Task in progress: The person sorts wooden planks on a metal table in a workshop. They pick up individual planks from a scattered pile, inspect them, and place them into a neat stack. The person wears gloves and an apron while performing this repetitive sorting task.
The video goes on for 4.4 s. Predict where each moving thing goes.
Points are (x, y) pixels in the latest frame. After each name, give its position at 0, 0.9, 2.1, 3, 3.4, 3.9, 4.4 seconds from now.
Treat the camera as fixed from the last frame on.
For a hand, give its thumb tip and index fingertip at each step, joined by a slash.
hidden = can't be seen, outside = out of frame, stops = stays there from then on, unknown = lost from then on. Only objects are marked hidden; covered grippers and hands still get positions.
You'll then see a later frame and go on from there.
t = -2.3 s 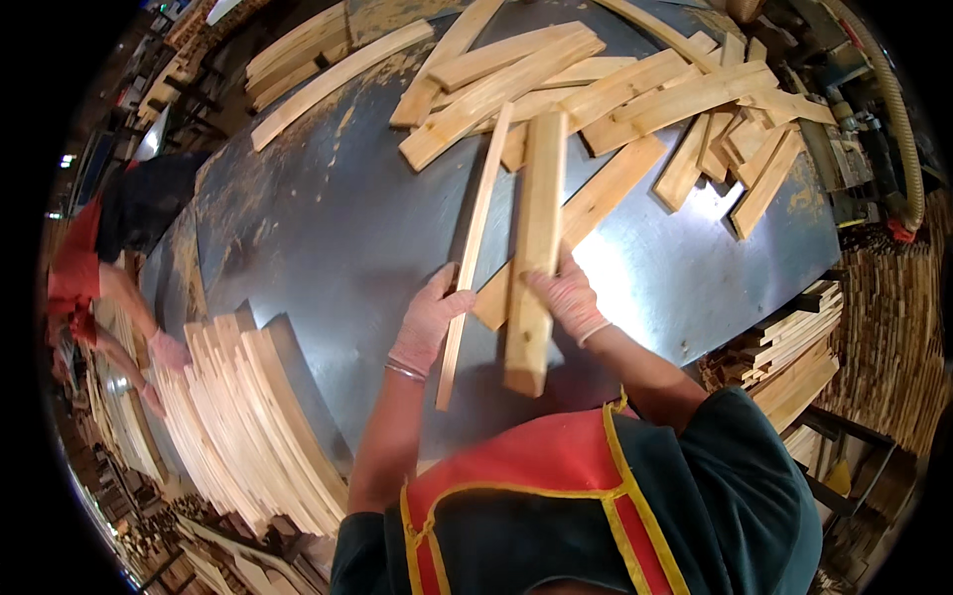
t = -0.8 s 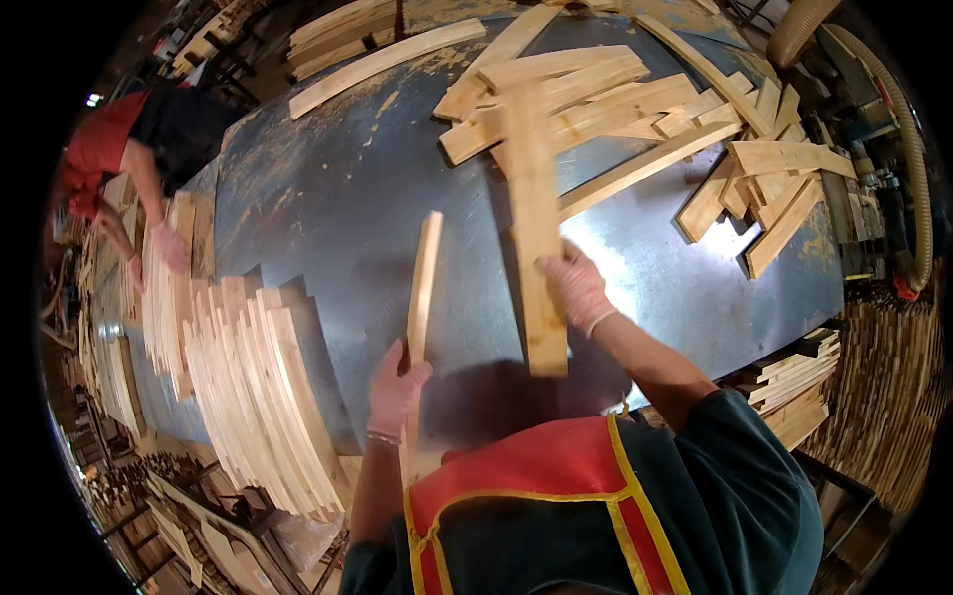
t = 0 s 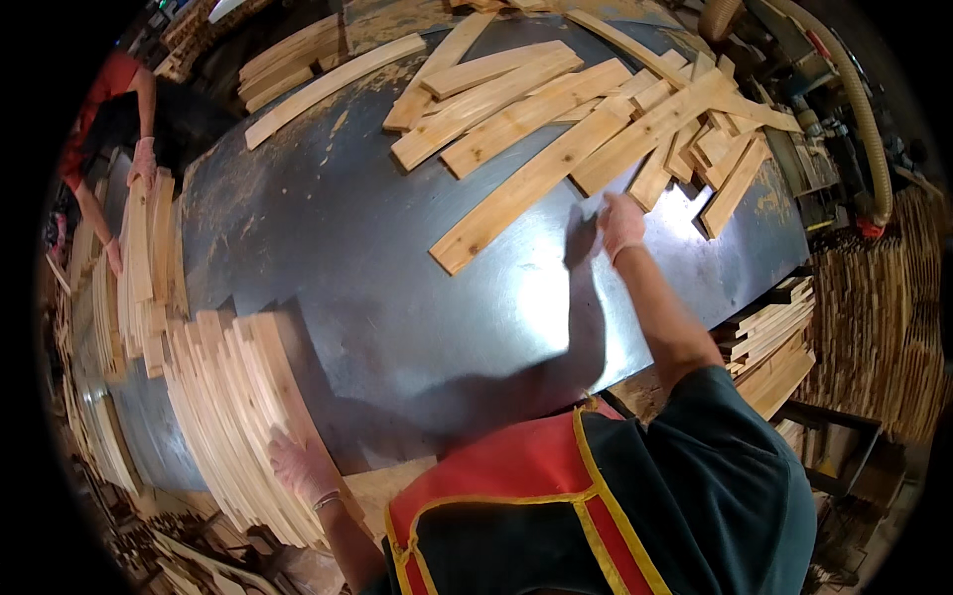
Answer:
tan wooden plank: (529, 183) (424, 256) (295, 398) (295, 398) (295, 398) hidden hidden
wide wooden plank: (652, 129) (509, 209) (307, 396) (307, 396) (307, 396) hidden hidden
golden knotty plank: hidden (632, 89) (644, 99) (432, 337) (412, 359) (414, 331) (341, 351)
pale wooden plank: hidden hidden (534, 113) (395, 304) (305, 397) (321, 379) (321, 379)
broad yellowish plank: hidden hidden hidden (719, 142) (719, 142) (449, 206) (584, 172)
left hand: (309, 436)/(281, 424) (437, 332)/(397, 295) (397, 369)/(360, 336) (426, 399)/(429, 376) (364, 460)/(348, 441) (431, 351)/(388, 335) (352, 417)/(326, 395)
right hand: (601, 196)/(602, 202) (529, 188)/(531, 176) (624, 100)/(625, 106) (452, 320)/(456, 314) (418, 357)/(422, 301) (489, 310)/(469, 280) (569, 272)/(570, 251)

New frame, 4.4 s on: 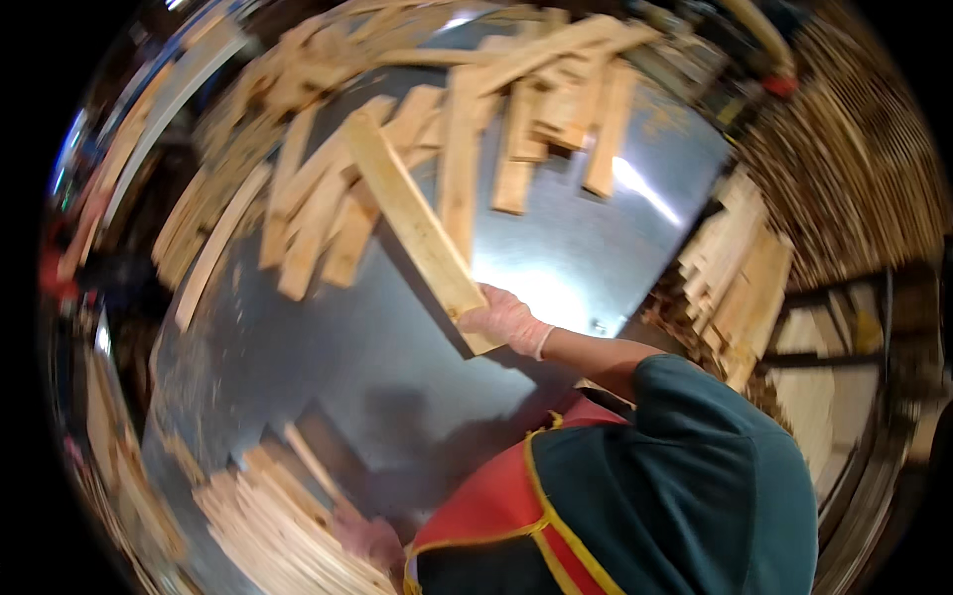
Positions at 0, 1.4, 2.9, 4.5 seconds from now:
golden knotty plank: (325, 476) (325, 508) (325, 508) hidden
broad yellowish plank: (418, 226) (710, 256) hidden hidden
smooth wooden plank: (459, 164) (460, 233) (402, 320) (337, 459)
light pine plank: (543, 52) (543, 52) (426, 311) (349, 434)
left hand: (366, 522)/(337, 514) (486, 339)/(472, 324) (452, 419)/(390, 406) (441, 522)/(397, 507)
right hand: (455, 323)/(453, 299) (707, 260)/(712, 253) (449, 137)/(423, 107) (375, 481)/(365, 472)

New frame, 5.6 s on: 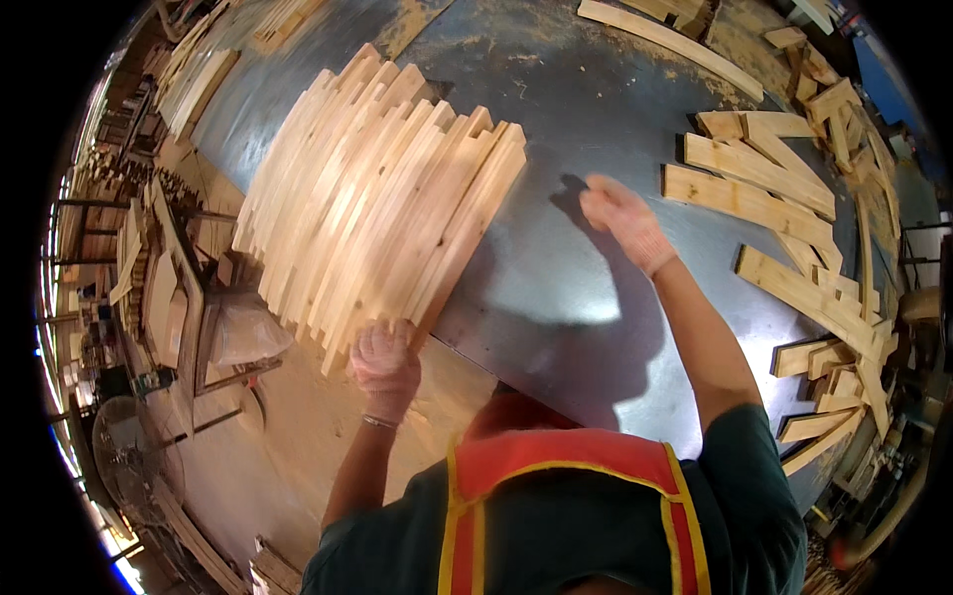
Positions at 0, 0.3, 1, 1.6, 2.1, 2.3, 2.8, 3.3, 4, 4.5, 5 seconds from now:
knotty wooden plank: (752, 205) (752, 205) (752, 205) (677, 257) (628, 258) (657, 261) (600, 299) (584, 259) (492, 240) (508, 244) (508, 244)
smooth wooden plank: (451, 238) (462, 210) hidden hidden hidden hidden hidden hidden hidden hidden hidden
light pine plank: (471, 238) (485, 226) (457, 224) hidden hidden hidden hidden hidden hidden hidden hidden
pinkish wooden plank: (807, 297) (807, 297) (807, 297) (756, 290) (673, 302) (551, 247) (477, 235) (477, 235) hidden hidden hidden
long pine plank: hidden hidden (861, 334) (861, 334) (861, 334) (861, 334) (861, 334) (861, 334) (861, 334) (773, 236) (718, 281)
yellowish wooden plank: hidden hidden hidden (853, 339) (853, 339) (853, 339) (853, 339) (793, 278) (819, 290) (797, 295) (698, 338)
left hand: (409, 343)/(400, 319) (424, 319)/(410, 293) (370, 248)/(355, 209) (608, 317)/(626, 261) (548, 313)/(555, 295) (453, 334)/(451, 306) (478, 336)/(465, 288) (524, 333)/(518, 296) (458, 309)/(438, 268) (615, 241)/(619, 185) (585, 355)/(581, 336)
right hand: (587, 200)/(594, 207) (488, 114)/(495, 109) (594, 214)/(599, 201) (700, 274)/(708, 236) (712, 299)/(717, 278) (624, 312)/(635, 272) (622, 282)/(634, 251) (749, 272)/(753, 265) (707, 309)/(706, 310) (817, 307)/(813, 304) (703, 314)/(693, 315)

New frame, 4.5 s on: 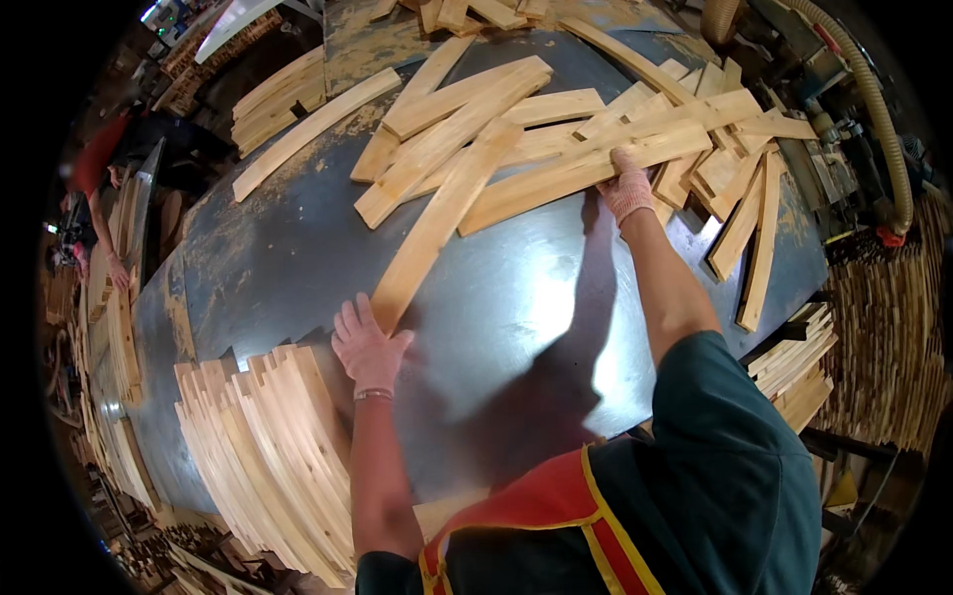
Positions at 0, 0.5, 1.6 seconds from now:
long pine plank: (442, 220) (422, 341) (346, 445)
yellowish wooden plank: (581, 174) (510, 345) (501, 307)
left hand: (401, 336)/(358, 301) (448, 449)/(446, 428) (485, 402)/(444, 358)
right hand: (615, 152)/(613, 150) (510, 308)/(514, 307) (526, 315)/(521, 274)

